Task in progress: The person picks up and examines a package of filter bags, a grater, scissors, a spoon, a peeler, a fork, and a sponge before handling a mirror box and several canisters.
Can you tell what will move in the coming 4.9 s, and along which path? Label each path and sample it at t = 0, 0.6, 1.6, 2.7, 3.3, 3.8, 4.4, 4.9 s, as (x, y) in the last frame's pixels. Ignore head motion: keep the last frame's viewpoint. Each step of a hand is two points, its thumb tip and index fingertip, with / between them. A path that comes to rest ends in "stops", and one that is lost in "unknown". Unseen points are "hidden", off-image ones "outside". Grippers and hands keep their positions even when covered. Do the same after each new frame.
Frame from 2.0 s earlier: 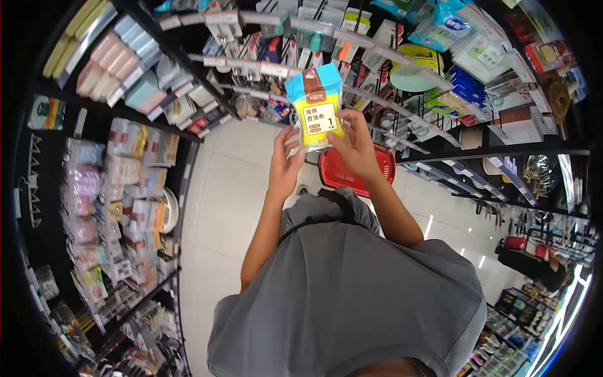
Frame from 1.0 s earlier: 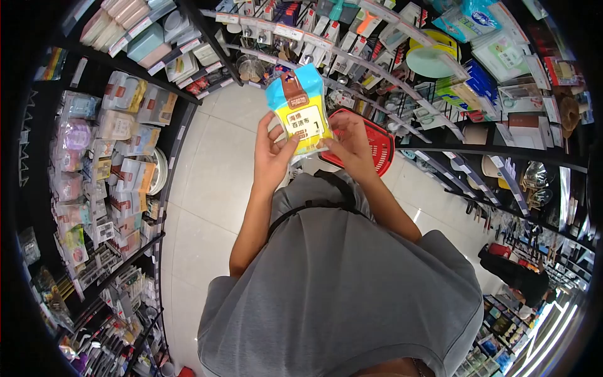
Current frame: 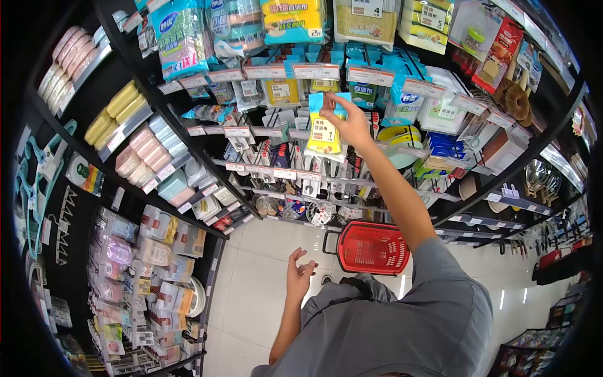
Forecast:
yellow and blue sponge pack: (327, 126) (313, 102) (317, 94) (326, 91) stops
left hand: (312, 263)/(301, 249) (302, 270)/(294, 261) (303, 273)/(296, 265) (295, 287)/(296, 281) (301, 317)/(299, 311) (324, 306)/(325, 301) (336, 299)/(336, 295) (383, 312)/(381, 308)
right hand: (325, 115)/(331, 97) (318, 88)/(322, 86) (320, 81)/(329, 61) (374, 271)/(373, 272) (391, 313)/(390, 312) (405, 314)/(404, 311) (411, 326)/(409, 325) (435, 336)/(432, 335)

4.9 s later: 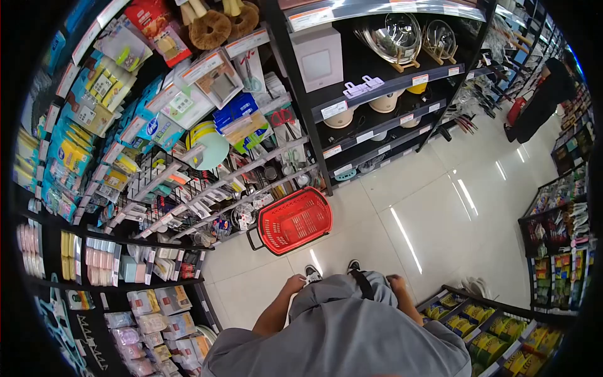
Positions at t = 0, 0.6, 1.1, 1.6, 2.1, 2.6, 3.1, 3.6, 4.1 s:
pale pink mirror box: (318, 59) (318, 59) (318, 59) (318, 59) (318, 59) (314, 66) (339, 65) (361, 121) (396, 115)
left hand: (305, 282)/(304, 278) (323, 279)/(323, 273) (328, 260)/(328, 257) (325, 245)/(328, 240) (327, 232)/(329, 225) (361, 231)/(357, 228) (358, 240)/(354, 237) (360, 152)/(336, 143) (394, 157)/(401, 140)
right hand: (388, 278)/(387, 278) (403, 268)/(401, 268) (394, 263)/(393, 262) (396, 245)/(397, 246) (362, 94)/(360, 90) (329, 65)/(330, 51) (359, 53)/(355, 53) (385, 115)/(379, 110) (404, 113)/(382, 112)

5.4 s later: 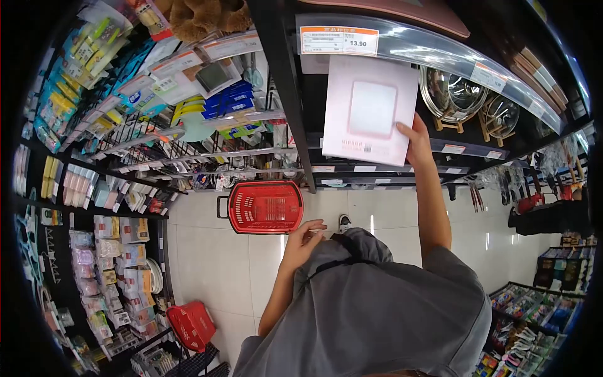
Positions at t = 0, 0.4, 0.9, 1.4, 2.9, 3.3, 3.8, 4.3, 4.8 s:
pale pink mirror box: (369, 108) (337, 75) stops
left hand: (320, 233)/(322, 222) (311, 242)/(310, 231) (306, 246)/(303, 236) (287, 264)/(280, 258) (292, 304)/(298, 306) (289, 303)/(294, 306) (255, 287)/(264, 287) (367, 307)/(370, 307) (367, 326)/(367, 324)
right hand: (397, 126)/(399, 109) (364, 83)/(367, 65) (359, 91)/(361, 67) (389, 142)/(386, 141) (377, 256)/(374, 263) (361, 251)/(366, 256) (373, 241)/(378, 243) (357, 223)/(359, 223) (349, 258)/(352, 254)

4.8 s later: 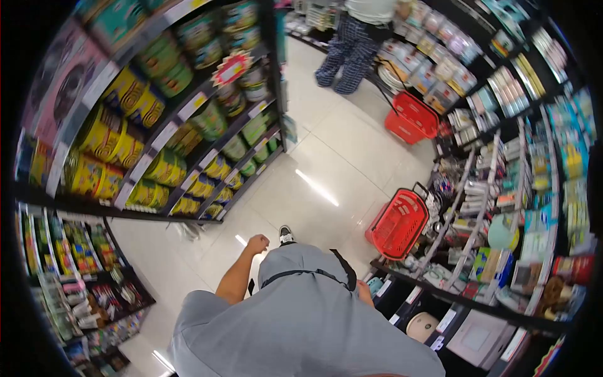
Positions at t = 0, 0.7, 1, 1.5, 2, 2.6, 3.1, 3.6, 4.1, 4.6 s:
left hand: (268, 242)/(267, 242) (205, 214)/(200, 209) (110, 158)/(92, 153) (106, 137)/(83, 145) (105, 136)/(82, 148) (104, 136)/(82, 146) (104, 136)/(80, 146) (106, 135)/(81, 145) stops
right hand: (354, 278)/(353, 282) (335, 242)/(334, 243) (325, 240)/(326, 243) (329, 242)/(331, 243) (305, 226)/(306, 228) (314, 233)/(316, 236) (317, 235)/(318, 236) (278, 199)/(280, 202) (223, 149)/(222, 149) (200, 106)/(201, 85)

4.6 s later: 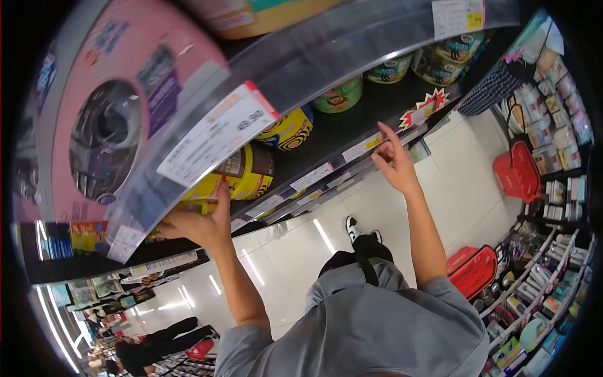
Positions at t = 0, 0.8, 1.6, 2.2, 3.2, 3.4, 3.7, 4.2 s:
right hand: (378, 156)/(385, 123) (400, 199)/(405, 176) (415, 268)/(414, 266) (409, 259)/(408, 257) (412, 261)/(410, 259) (410, 261)/(408, 259) (413, 262)/(410, 259) (422, 265)/(419, 263)

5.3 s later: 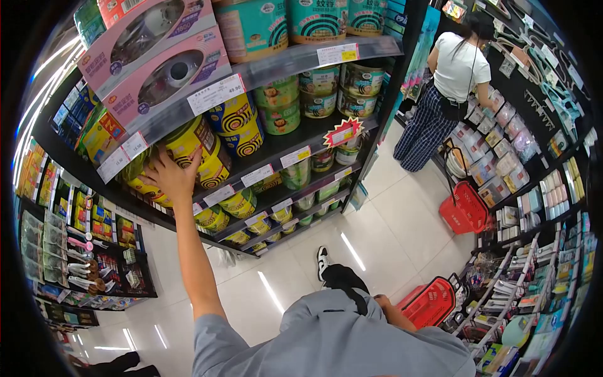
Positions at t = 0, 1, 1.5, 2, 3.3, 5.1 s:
right hand: (371, 300)/(371, 300) (370, 287)/(364, 286) (370, 295)/(367, 294) (372, 295)/(373, 294) (357, 280)/(354, 279) unknown

